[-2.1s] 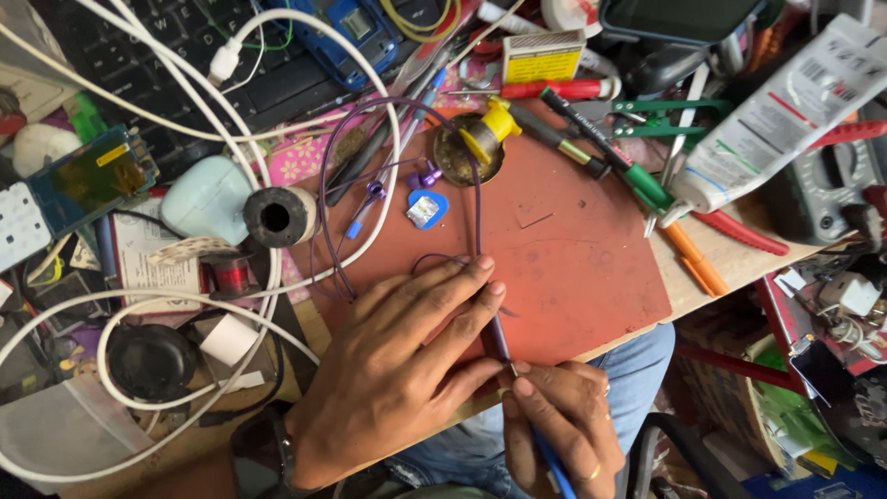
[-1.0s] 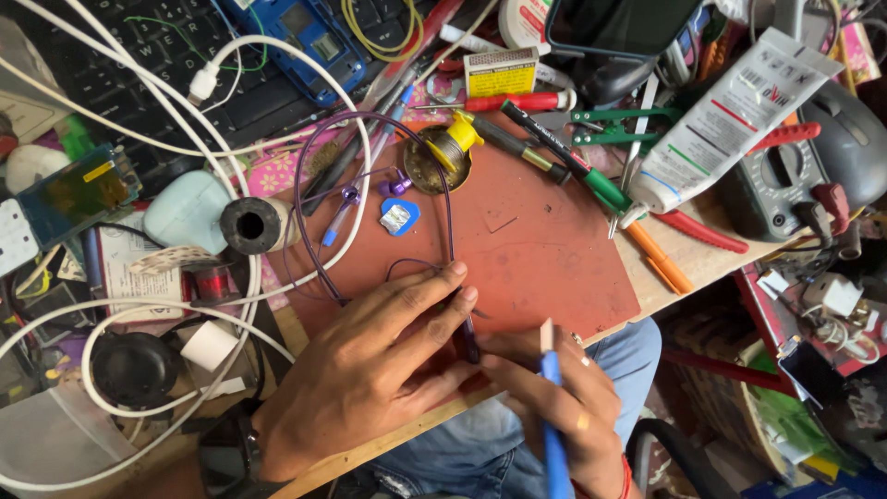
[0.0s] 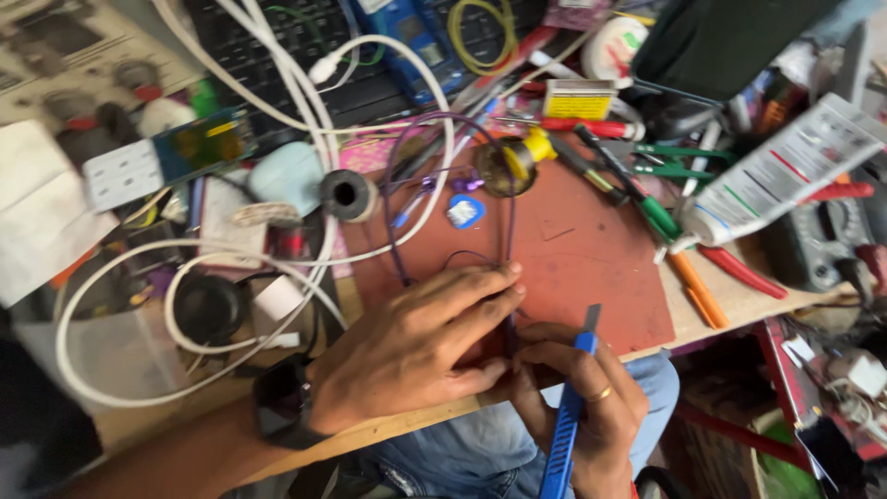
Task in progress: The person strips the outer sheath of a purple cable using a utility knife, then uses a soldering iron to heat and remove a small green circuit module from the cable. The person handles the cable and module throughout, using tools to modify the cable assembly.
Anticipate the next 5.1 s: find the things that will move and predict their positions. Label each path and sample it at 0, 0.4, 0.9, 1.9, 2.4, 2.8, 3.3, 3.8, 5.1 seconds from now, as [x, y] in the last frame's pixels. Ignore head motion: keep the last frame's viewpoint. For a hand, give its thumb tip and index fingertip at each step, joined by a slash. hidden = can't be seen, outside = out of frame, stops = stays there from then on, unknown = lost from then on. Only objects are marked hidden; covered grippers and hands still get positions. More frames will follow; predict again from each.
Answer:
purple neckband earphone cable: [457, 116] [447, 110] [451, 109] [459, 114] [460, 114] [465, 115] [477, 111] [431, 107] [345, 181]
blue utility knife: [568, 420] [570, 411] [580, 401] [569, 399] [577, 395] [567, 407] [605, 442] [603, 422] [638, 384]
small green circuit board: hidden hidden hidden hidden hidden hidden hidden [520, 326] [511, 292]
purple plastic casing cover: hidden hidden hidden hidden [504, 335] [492, 327] [472, 315] hidden [470, 318]
left hand: [498, 369]/[515, 288] [500, 362]/[512, 288] [505, 358]/[514, 287] [506, 367]/[517, 279] [497, 362]/[518, 276] [466, 363]/[522, 282] [478, 321]/[479, 269] [496, 306]/[512, 282] [475, 259]/[467, 250]
right hand: [515, 360]/[534, 347] [517, 350]/[541, 340] [524, 347]/[546, 330] [515, 354]/[543, 328] [518, 354]/[553, 331] [528, 348]/[550, 326] [546, 356]/[595, 351] [533, 343]/[568, 351] [605, 307]/[633, 281]

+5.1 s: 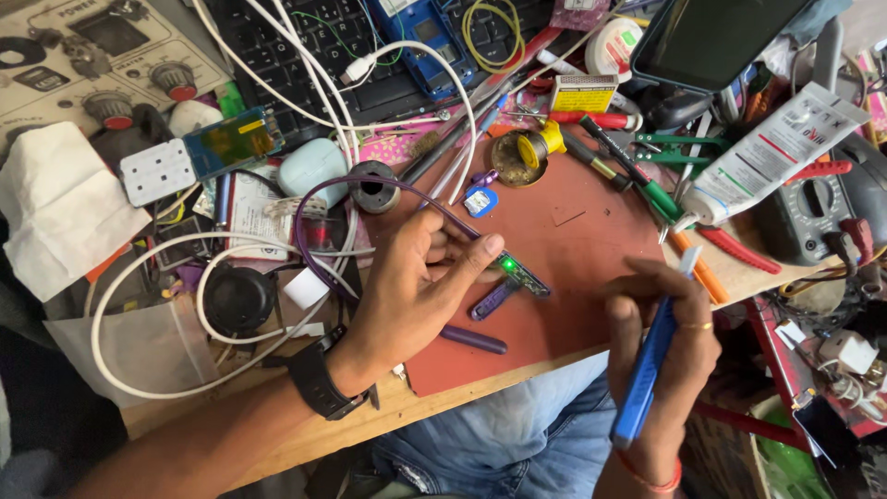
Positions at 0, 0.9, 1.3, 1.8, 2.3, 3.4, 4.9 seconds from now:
blue utility knife: [649, 358] [594, 240] [594, 240] [594, 240] [594, 240] [642, 201] [541, 213]
right hand: [613, 290]/[638, 264] [530, 298]/[552, 286] [529, 306]/[551, 296] [503, 289]/[534, 273] [510, 287]/[529, 273] [599, 226]/[604, 220] [567, 278]/[585, 271]

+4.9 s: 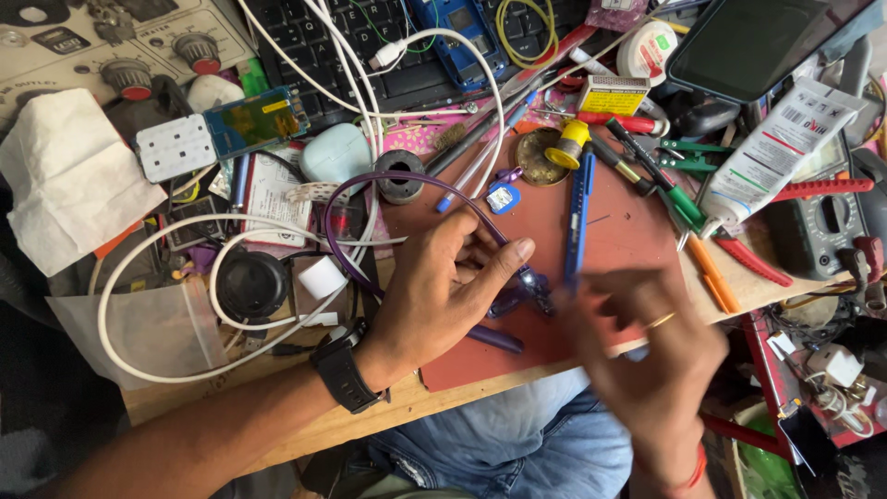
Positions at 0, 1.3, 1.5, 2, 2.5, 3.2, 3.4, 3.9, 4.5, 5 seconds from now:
small green circuit board: [536, 290] [559, 271] [557, 274] [556, 291] [550, 295] [548, 291] [551, 285] [554, 283] [554, 286] [554, 274]
right hand: [585, 283]/[605, 277] [595, 269]/[592, 266] [594, 277]/[594, 270] [585, 292]/[575, 286] [576, 324]/[569, 308] [550, 310]/[576, 288] [568, 303]/[578, 286] [574, 296]/[577, 278] [567, 301]/[577, 284] [578, 279]/[586, 261]

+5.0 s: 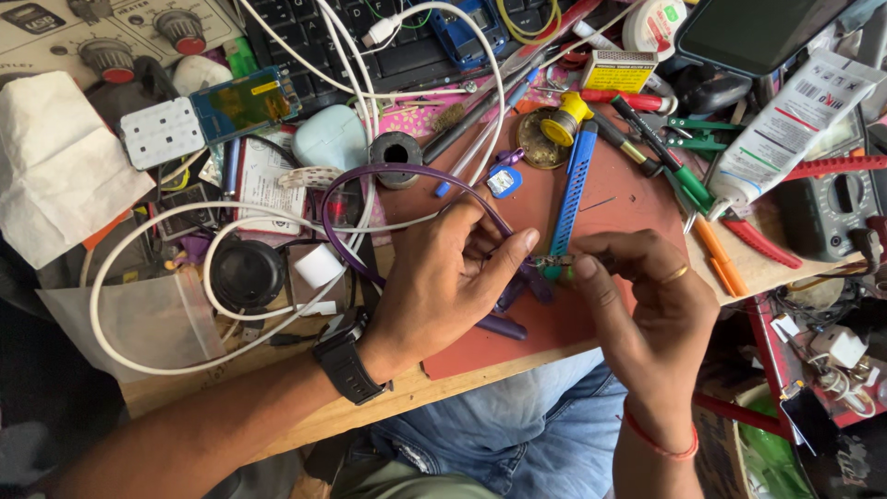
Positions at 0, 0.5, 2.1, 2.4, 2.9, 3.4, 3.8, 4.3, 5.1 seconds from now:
purple neckband earphone cable: [389, 168] [404, 149] [398, 156] stops
orange and yellow soldering iron: hidden hidden hidden hidden hidden [808, 278] [784, 256] [740, 238] [749, 399]
small green circuit board: [556, 259] [561, 242] [537, 234] stops
left hand: [531, 240]/[502, 236] [535, 247]/[528, 230] [532, 244]/[520, 255] stops
right hand: [580, 263]/[589, 245] [571, 245]/[616, 201] outside outside outside outside [867, 304]/outside [760, 264]/[826, 254] [836, 489]/[814, 396]

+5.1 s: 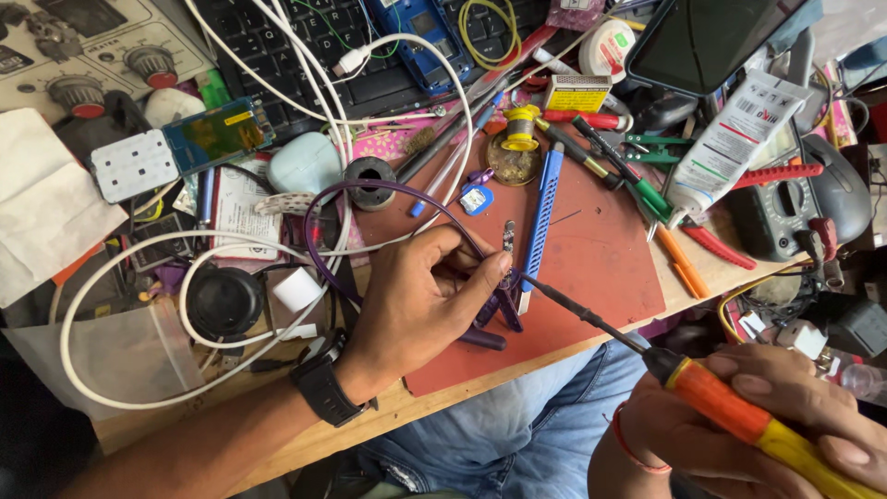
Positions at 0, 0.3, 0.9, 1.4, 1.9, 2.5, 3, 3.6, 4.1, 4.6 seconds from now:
orange and yellow soldering iron: [714, 395] [706, 397] [701, 400] [697, 399] [698, 400] [696, 400] [707, 410] [697, 403] hidden hidden
right hand: [794, 475]/[772, 389] [791, 491]/[761, 393] [841, 462]/[783, 376] outside/[782, 397] outside/[759, 395] outside/[748, 392] [780, 489]/[782, 404] outside/[751, 394] outside unknown

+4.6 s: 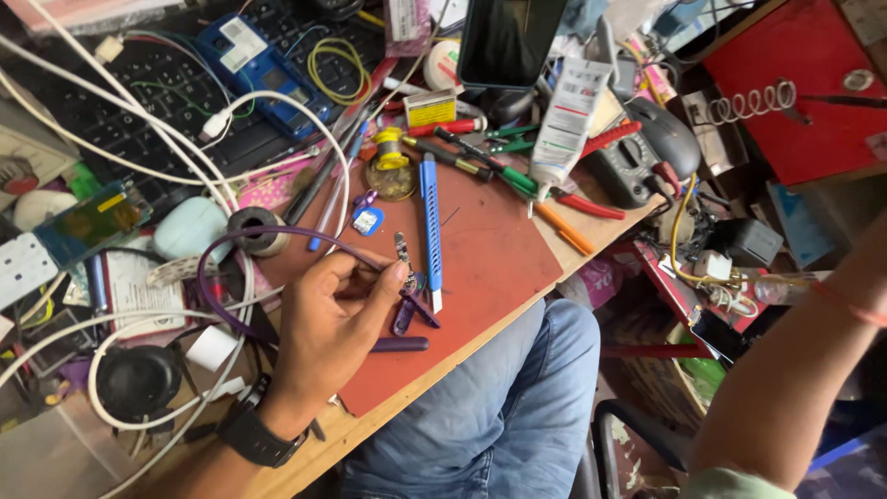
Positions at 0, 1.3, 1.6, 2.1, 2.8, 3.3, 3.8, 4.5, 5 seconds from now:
purple neckband earphone cable: [263, 230] [267, 225] [267, 225] [271, 223] [267, 225] [259, 232] [263, 235] [267, 219] [276, 182]
small green circuit board: [403, 255] [410, 252] [413, 251] [413, 251] [426, 285] [423, 315] [417, 324] [420, 324] [394, 299]
round metal flux tin: [392, 177] [392, 177] [392, 177] [386, 172] [397, 199] stops

